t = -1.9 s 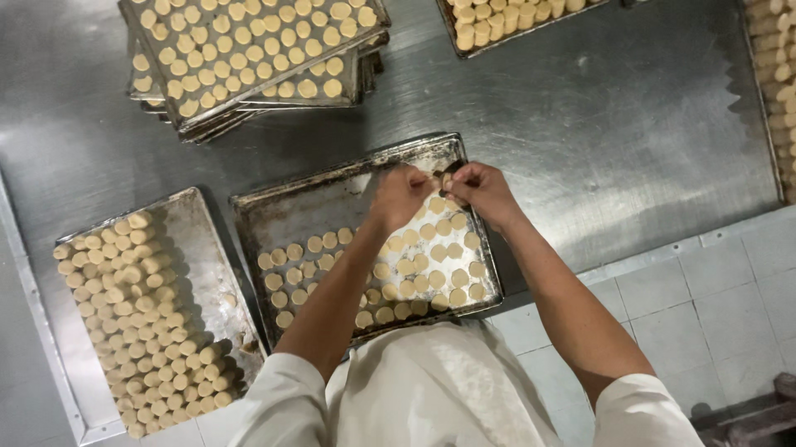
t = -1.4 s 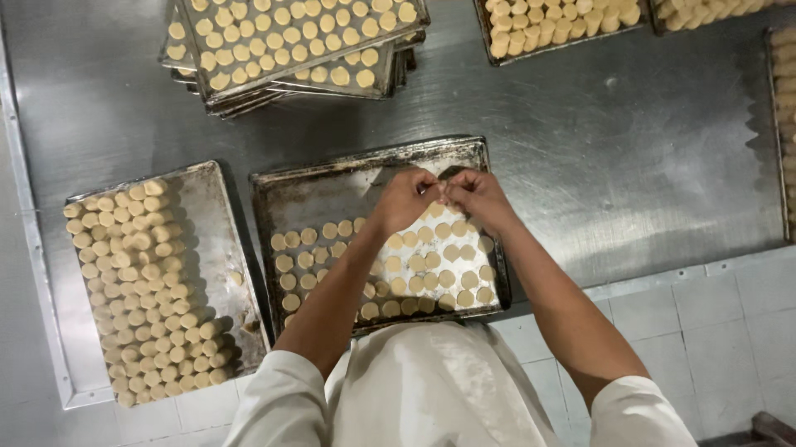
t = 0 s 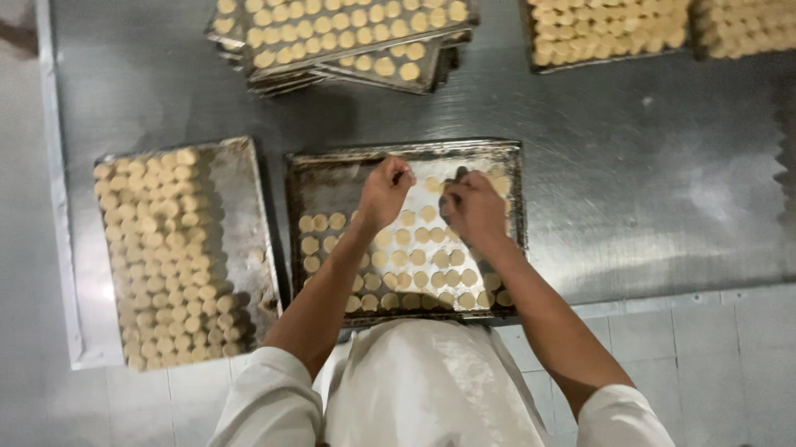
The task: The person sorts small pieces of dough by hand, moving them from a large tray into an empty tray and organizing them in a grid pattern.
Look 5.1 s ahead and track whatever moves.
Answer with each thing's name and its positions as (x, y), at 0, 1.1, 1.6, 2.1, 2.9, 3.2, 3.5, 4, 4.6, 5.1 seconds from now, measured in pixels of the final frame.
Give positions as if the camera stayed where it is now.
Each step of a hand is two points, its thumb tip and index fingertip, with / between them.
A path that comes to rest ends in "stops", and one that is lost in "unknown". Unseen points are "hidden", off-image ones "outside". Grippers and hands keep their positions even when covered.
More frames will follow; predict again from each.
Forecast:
small stack of dough discs: hidden hidden hidden (276, 301) (297, 230) (342, 213) (405, 201) (444, 195) (423, 198) (400, 197)
left hand: (411, 171)/(410, 170) (184, 333)/(187, 324) (227, 336)/(230, 331) (232, 334)/(237, 324) (280, 248)/(278, 245) (327, 227)/(326, 223) (375, 210)/(378, 208) (414, 196)/(407, 195) (391, 193)/(386, 193) (379, 198)/(376, 199)
right hand: (447, 202)/(448, 193) (255, 321)/(226, 301) (286, 313)/(262, 309) (297, 312)/(274, 304) (308, 221)/(304, 215) (342, 215)/(340, 200) (402, 208)/(400, 192) (441, 195)/(441, 184) (424, 194)/(422, 187) (396, 200)/(395, 188)

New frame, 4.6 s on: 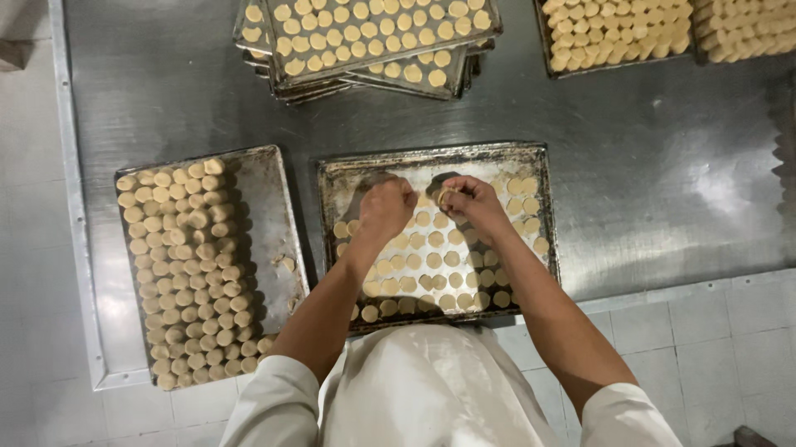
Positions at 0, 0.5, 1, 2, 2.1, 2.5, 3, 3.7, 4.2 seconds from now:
small stack of dough discs: (446, 197) (425, 197) (407, 204) (377, 202) (389, 197) (390, 198) (406, 190) (419, 186) (439, 183)
left hand: (415, 194)/(409, 194) (406, 199)/(401, 200) (393, 207)/(394, 203) (367, 200)/(370, 198) (348, 188)/(352, 192) (377, 191)/(377, 193) (373, 187)/(373, 186) (408, 190)/(406, 187) (403, 181)/(396, 180)
right hand: (448, 194)/(445, 187) (422, 200)/(420, 189) (404, 209)/(402, 198) (382, 199)/(385, 196) (389, 192)/(392, 194) (388, 190)/(387, 194) (397, 183)/(397, 187) (419, 188)/(417, 179) (437, 189)/(434, 176)

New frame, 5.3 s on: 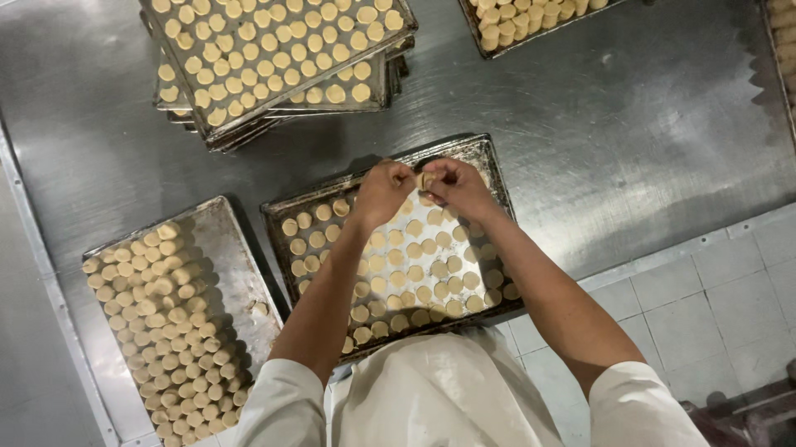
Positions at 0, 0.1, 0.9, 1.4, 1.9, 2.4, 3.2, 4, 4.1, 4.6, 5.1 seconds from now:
metal baking tray with spaced dough discs: (398, 246) (398, 246) (398, 246) (398, 246) (398, 246) (398, 246) (377, 275) (280, 125) (248, 61) outside (212, 63)
small stack of dough discs: (427, 181) (439, 177) (441, 177) (460, 168) (476, 163) (543, 208) hidden hidden hidden outside (369, 148)
left hand: (414, 180)/(411, 177) (408, 177)/(400, 179) (417, 177)/(415, 175) (453, 172)/(447, 171) (470, 166)/(466, 166) (375, 188)/(375, 187) (282, 310)/(274, 298) (177, 177)/(203, 190) (145, 120)/(166, 128) outside/(82, 3) (269, 202)/(258, 190)
right hand: (429, 184)/(425, 172) (431, 180)/(428, 165) (439, 179)/(443, 174) (457, 175)/(455, 158) (476, 170)/(475, 155) (533, 205)/(531, 203) (509, 260)/(512, 251) (480, 150)/(473, 134) (462, 101)/(460, 88) (380, 9)/outside (366, 156)/(359, 146)

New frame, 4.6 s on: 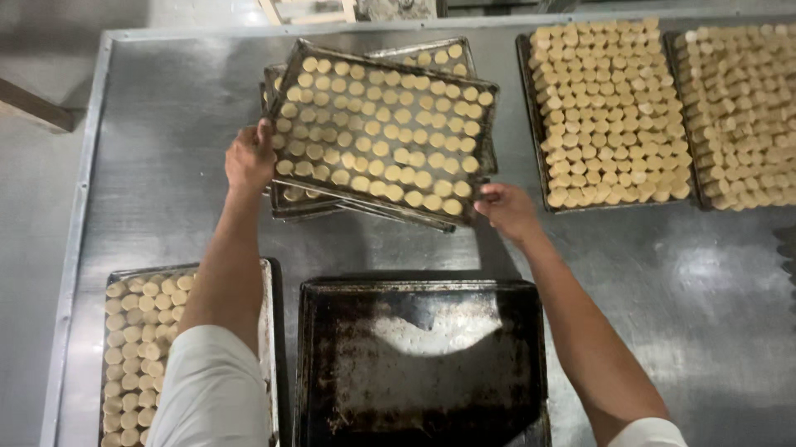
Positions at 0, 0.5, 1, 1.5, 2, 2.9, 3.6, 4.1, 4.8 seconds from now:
metal baking tray with spaced dough discs: (379, 134) (389, 256) stops
small stack of dough discs: (485, 199) (440, 315) (362, 397) (379, 401) (358, 417) (374, 414) (386, 426) hidden hidden
left hand: (265, 122)/(263, 135) (335, 337)/(331, 323) (353, 413)/(352, 407) (329, 412)/(330, 409) (350, 424)/(350, 418) (367, 426)/(366, 422) (352, 429)/(348, 429) outside outside
right hand: (481, 207)/(485, 195) (435, 321)/(431, 309) (367, 401)/(370, 389) (384, 395)/(385, 399) (361, 412)/(363, 415) (384, 409)/(382, 411) (385, 431)/(388, 429) (350, 411)/(349, 401) outside

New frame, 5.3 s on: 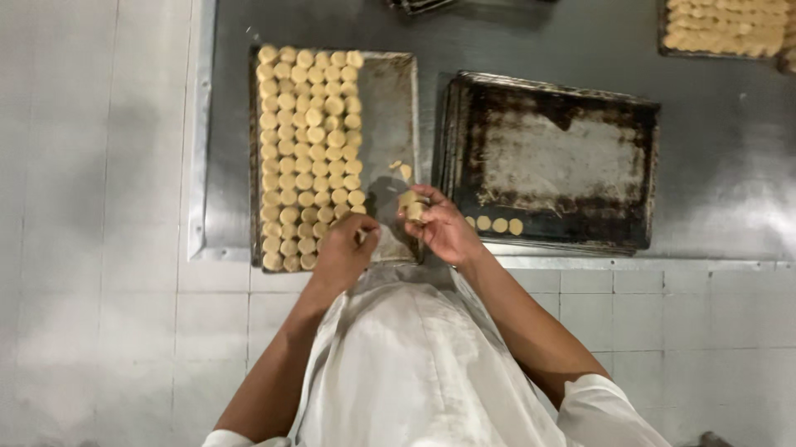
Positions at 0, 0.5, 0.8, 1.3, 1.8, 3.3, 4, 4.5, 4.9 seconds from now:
small stack of dough discs: (414, 206) (518, 209) (532, 214) (539, 215) (548, 220) (600, 223) (619, 228) (641, 233) (638, 227)
left hand: (376, 233)/(374, 226) (508, 208)/(502, 206) (523, 211)/(519, 210) (517, 209)/(513, 208) (524, 205)/(520, 202) (571, 213)/(554, 211) (609, 216)/(599, 217) (620, 214)/(611, 213) (625, 203)/(614, 207)
right hand: (425, 214)/(415, 189) (510, 210)/(513, 200) (521, 218)/(521, 200) (533, 221)/(535, 206) (542, 225)/(542, 210) (596, 225)/(594, 213) (612, 228)/(617, 228) (632, 230)/(635, 229) (635, 222)/(633, 223)

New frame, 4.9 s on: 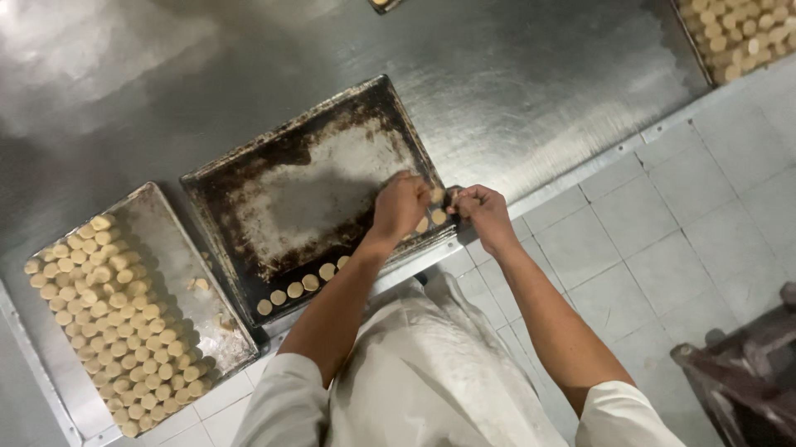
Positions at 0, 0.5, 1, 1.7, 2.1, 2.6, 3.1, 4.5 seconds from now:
small stack of dough discs: (463, 202) (440, 203) (433, 203) (434, 202) (440, 197) (418, 213) (403, 216) (347, 242)
left hand: (428, 192)/(423, 200) (433, 204)/(426, 208) (422, 209)/(422, 209) (414, 205)/(416, 206) (400, 205)/(401, 205) (395, 220)/(382, 226) (368, 228)/(369, 230) (336, 244)/(339, 245)
right hand: (457, 199)/(456, 201) (444, 202)/(439, 207) (432, 212)/(428, 196) (437, 208)/(435, 194) (444, 194)/(444, 189) (416, 216)/(411, 200) (403, 219)/(400, 207) (349, 243)/(346, 234)

